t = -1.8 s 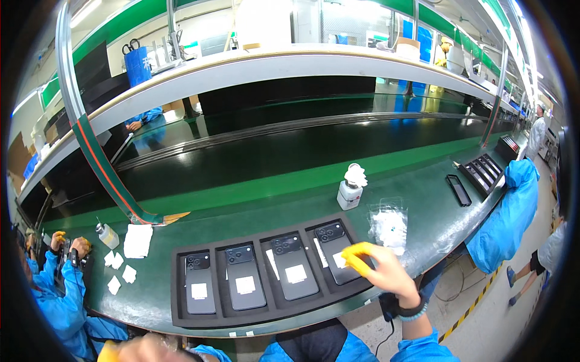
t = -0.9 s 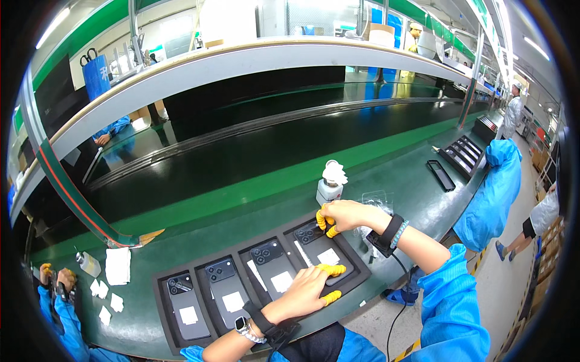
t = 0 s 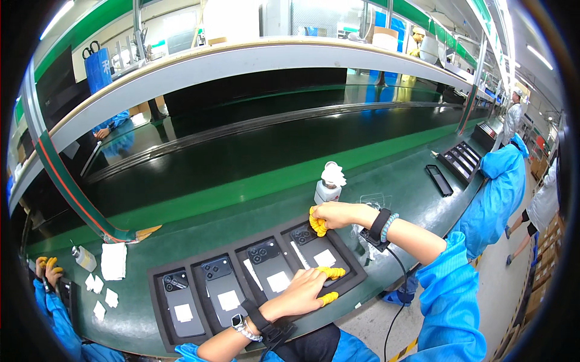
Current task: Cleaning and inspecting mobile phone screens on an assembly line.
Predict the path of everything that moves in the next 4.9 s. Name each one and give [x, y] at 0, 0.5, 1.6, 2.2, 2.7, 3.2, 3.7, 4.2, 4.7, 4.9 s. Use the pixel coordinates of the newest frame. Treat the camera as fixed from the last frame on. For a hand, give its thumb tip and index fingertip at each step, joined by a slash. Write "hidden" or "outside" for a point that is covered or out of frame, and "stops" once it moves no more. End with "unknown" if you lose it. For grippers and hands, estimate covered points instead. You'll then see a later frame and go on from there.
small clear protective film: [304, 234] [307, 234] [304, 234] [258, 253] [264, 251] [262, 252] stops
left hand: [336, 295]/[340, 273] [337, 294]/[341, 270] [336, 296]/[333, 272] [343, 292]/[337, 273] [348, 291]/[344, 267] [347, 293]/[343, 269] [347, 293]/[342, 270] [346, 292]/[346, 265] [346, 290]/[345, 263] [349, 294]/[346, 268]
right hand: [325, 225]/[316, 222] [326, 233]/[318, 224] [319, 220]/[310, 217] [284, 242]/[275, 238] [298, 244]/[285, 236] [289, 235]/[279, 236] [291, 237]/[281, 235] [291, 257]/[290, 253] [288, 254]/[285, 252] [290, 249]/[279, 246]

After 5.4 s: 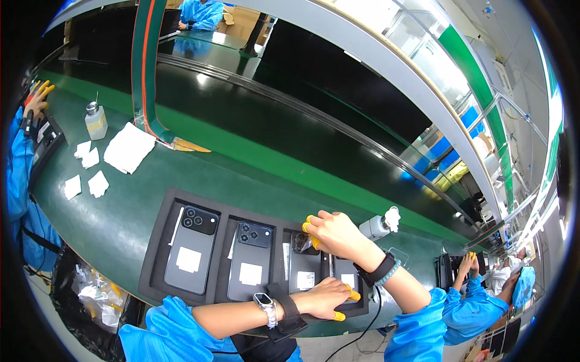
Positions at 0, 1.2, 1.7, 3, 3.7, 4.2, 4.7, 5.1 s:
small clear protective film: [302, 243] [247, 234] [250, 234] [249, 233] [250, 233] [250, 235] [252, 234] [258, 242]
right hand: [319, 240]/[315, 229] [264, 236]/[262, 224] [275, 252]/[273, 239] [270, 251]/[270, 235] [269, 243]/[268, 232] [263, 243]/[262, 232] [273, 237]/[265, 230] [274, 250]/[273, 239]

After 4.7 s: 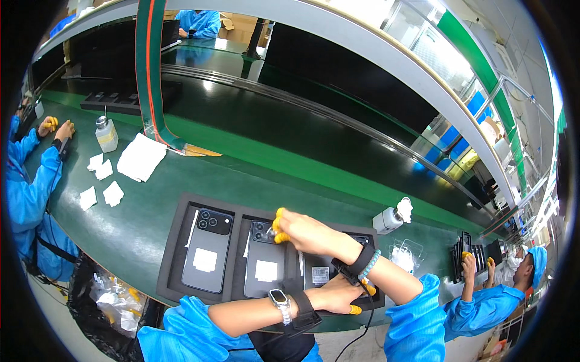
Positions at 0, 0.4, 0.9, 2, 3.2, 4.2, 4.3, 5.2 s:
small clear protective film: [266, 233] [272, 240] hidden [262, 233] [263, 232] [259, 241] [259, 241] [265, 252]
left hand: [356, 309]/[370, 286] [355, 310]/[367, 289] [358, 307]/[357, 297] [356, 308]/[359, 292] [357, 310]/[370, 287] [357, 311]/[358, 292] stops
right hand: [287, 235]/[279, 228] [288, 246]/[287, 236] [279, 254]/[284, 251] [280, 233]/[277, 229] [284, 231]/[271, 224] [284, 250]/[275, 246] [283, 256]/[273, 253] [280, 253]/[271, 244]

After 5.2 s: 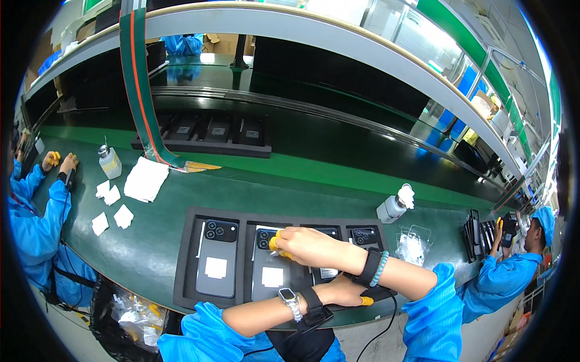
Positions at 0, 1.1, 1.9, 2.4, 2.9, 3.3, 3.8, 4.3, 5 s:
small clear protective film: [273, 254] [407, 245] hidden hidden hidden hidden hidden hidden hidden
left hand: [369, 297]/[370, 283] [365, 301]/[370, 282] [363, 301]/[373, 281] [372, 274]/[380, 261] [370, 280]/[377, 267] [369, 281]/[376, 268] [372, 278]/[378, 265] [338, 214]/[341, 207] [335, 217]/[336, 207]
right hand: [288, 253]/[278, 246] [419, 251]/[416, 246] [421, 253]/[417, 250] [416, 241]/[418, 241] [418, 257]/[416, 262] [427, 250]/[425, 242] [433, 230]/[430, 221] [335, 205]/[365, 174] [342, 203]/[338, 187]

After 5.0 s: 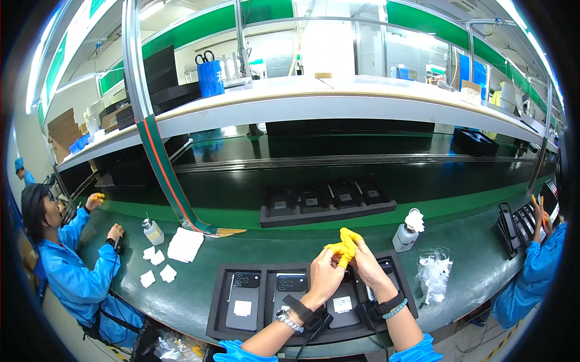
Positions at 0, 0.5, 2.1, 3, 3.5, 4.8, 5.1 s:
left hand: [344, 257]/[343, 248] [342, 257]/[340, 247] [346, 258]/[351, 251] [347, 260]/[353, 255] [337, 243]/[338, 233] [341, 250]/[338, 236] [341, 252]/[338, 238]
right hand: [350, 243]/[346, 230] [349, 243]/[338, 238] [346, 248]/[355, 241] [351, 249]/[355, 235] [337, 254]/[335, 231] [338, 260]/[337, 243] [337, 258]/[337, 239]

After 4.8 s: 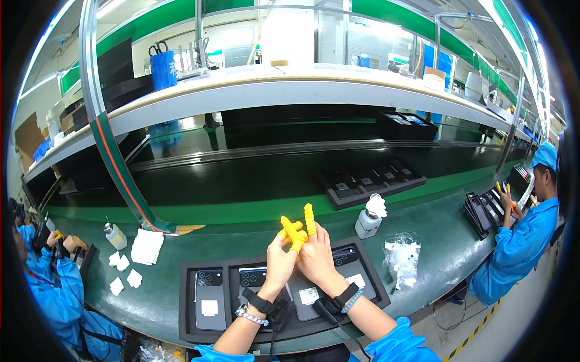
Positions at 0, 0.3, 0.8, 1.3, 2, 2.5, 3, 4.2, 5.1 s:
left hand: [301, 240]/[297, 226] [302, 242]/[297, 228] [304, 240]/[304, 233] [268, 220]/[291, 213] [268, 227]/[294, 220] [279, 226]/[301, 221] [249, 222]/[283, 208] [277, 229]/[288, 217] [288, 238]/[298, 228]
right hand: [299, 250]/[296, 233] [299, 248]/[296, 229] [290, 253]/[286, 231] [301, 240]/[310, 213] [301, 251]/[298, 241] [295, 255]/[296, 248] [291, 242]/[292, 232] [300, 251]/[295, 244] [300, 251]/[300, 241]

